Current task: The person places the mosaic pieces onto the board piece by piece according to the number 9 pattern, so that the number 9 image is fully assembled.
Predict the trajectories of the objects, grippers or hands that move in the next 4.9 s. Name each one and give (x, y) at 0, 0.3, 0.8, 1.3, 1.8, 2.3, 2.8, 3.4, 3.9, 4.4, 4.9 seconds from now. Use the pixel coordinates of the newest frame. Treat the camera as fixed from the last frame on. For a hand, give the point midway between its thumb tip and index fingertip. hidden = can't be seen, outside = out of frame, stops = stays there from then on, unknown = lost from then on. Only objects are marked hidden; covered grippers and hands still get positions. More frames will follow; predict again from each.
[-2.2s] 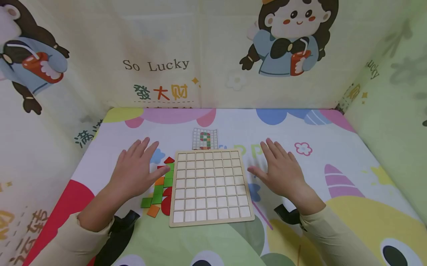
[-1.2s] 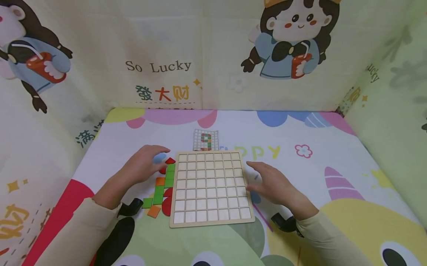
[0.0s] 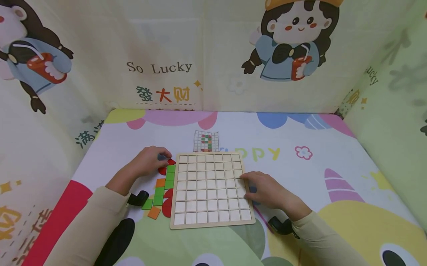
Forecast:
red quarter-circle tile: (171, 162) (172, 160) (173, 158) (173, 158) (173, 155) (172, 156) (172, 156) (172, 156) (172, 156) (174, 156) (181, 156)
left hand: (167, 162) (167, 161) (168, 158) (167, 158) (169, 157) (168, 158) (170, 157) (170, 157) (170, 157) (172, 156) (179, 158)

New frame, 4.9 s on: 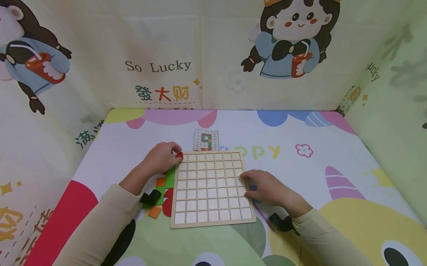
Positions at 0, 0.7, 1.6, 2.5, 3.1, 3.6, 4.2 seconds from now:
red quarter-circle tile: (180, 155) (190, 160) (197, 162) (201, 164) stops
left hand: (179, 157) (189, 161) (198, 164) (202, 164) stops

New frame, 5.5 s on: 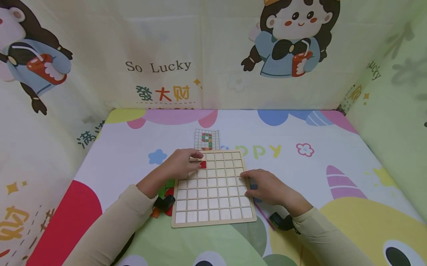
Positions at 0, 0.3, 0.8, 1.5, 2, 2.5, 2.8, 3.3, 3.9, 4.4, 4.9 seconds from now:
left hand: (201, 163) (197, 161) (187, 160) (170, 161) (164, 165) (166, 165) stops

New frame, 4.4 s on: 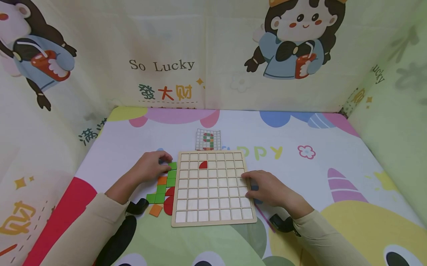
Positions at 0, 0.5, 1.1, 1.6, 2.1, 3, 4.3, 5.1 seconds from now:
green square tile: (173, 166) (172, 165) (172, 164) (173, 164) (172, 162) (185, 162) (205, 164) (209, 165)
left hand: (169, 165) (169, 165) (169, 164) (170, 165) (169, 164) (184, 164) (204, 166) (209, 166)

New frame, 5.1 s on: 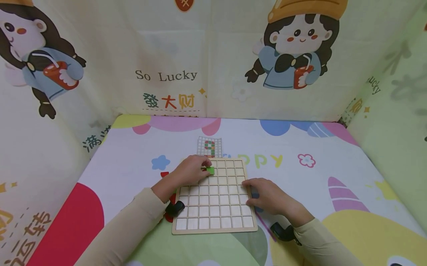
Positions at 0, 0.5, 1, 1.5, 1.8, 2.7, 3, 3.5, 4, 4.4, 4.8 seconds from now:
left hand: (210, 172) (213, 173) (213, 173) (214, 172) (213, 173) (214, 173) (214, 174) (214, 171) (208, 165) (198, 163) (181, 163)

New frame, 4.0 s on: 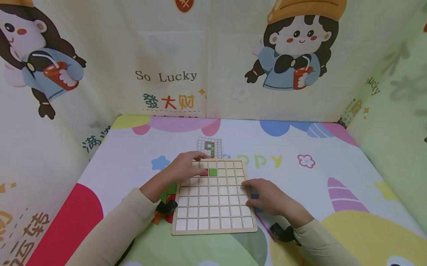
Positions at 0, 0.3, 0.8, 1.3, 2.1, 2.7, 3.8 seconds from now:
left hand: (207, 165) (197, 164) (181, 164) (171, 169) (168, 173) stops

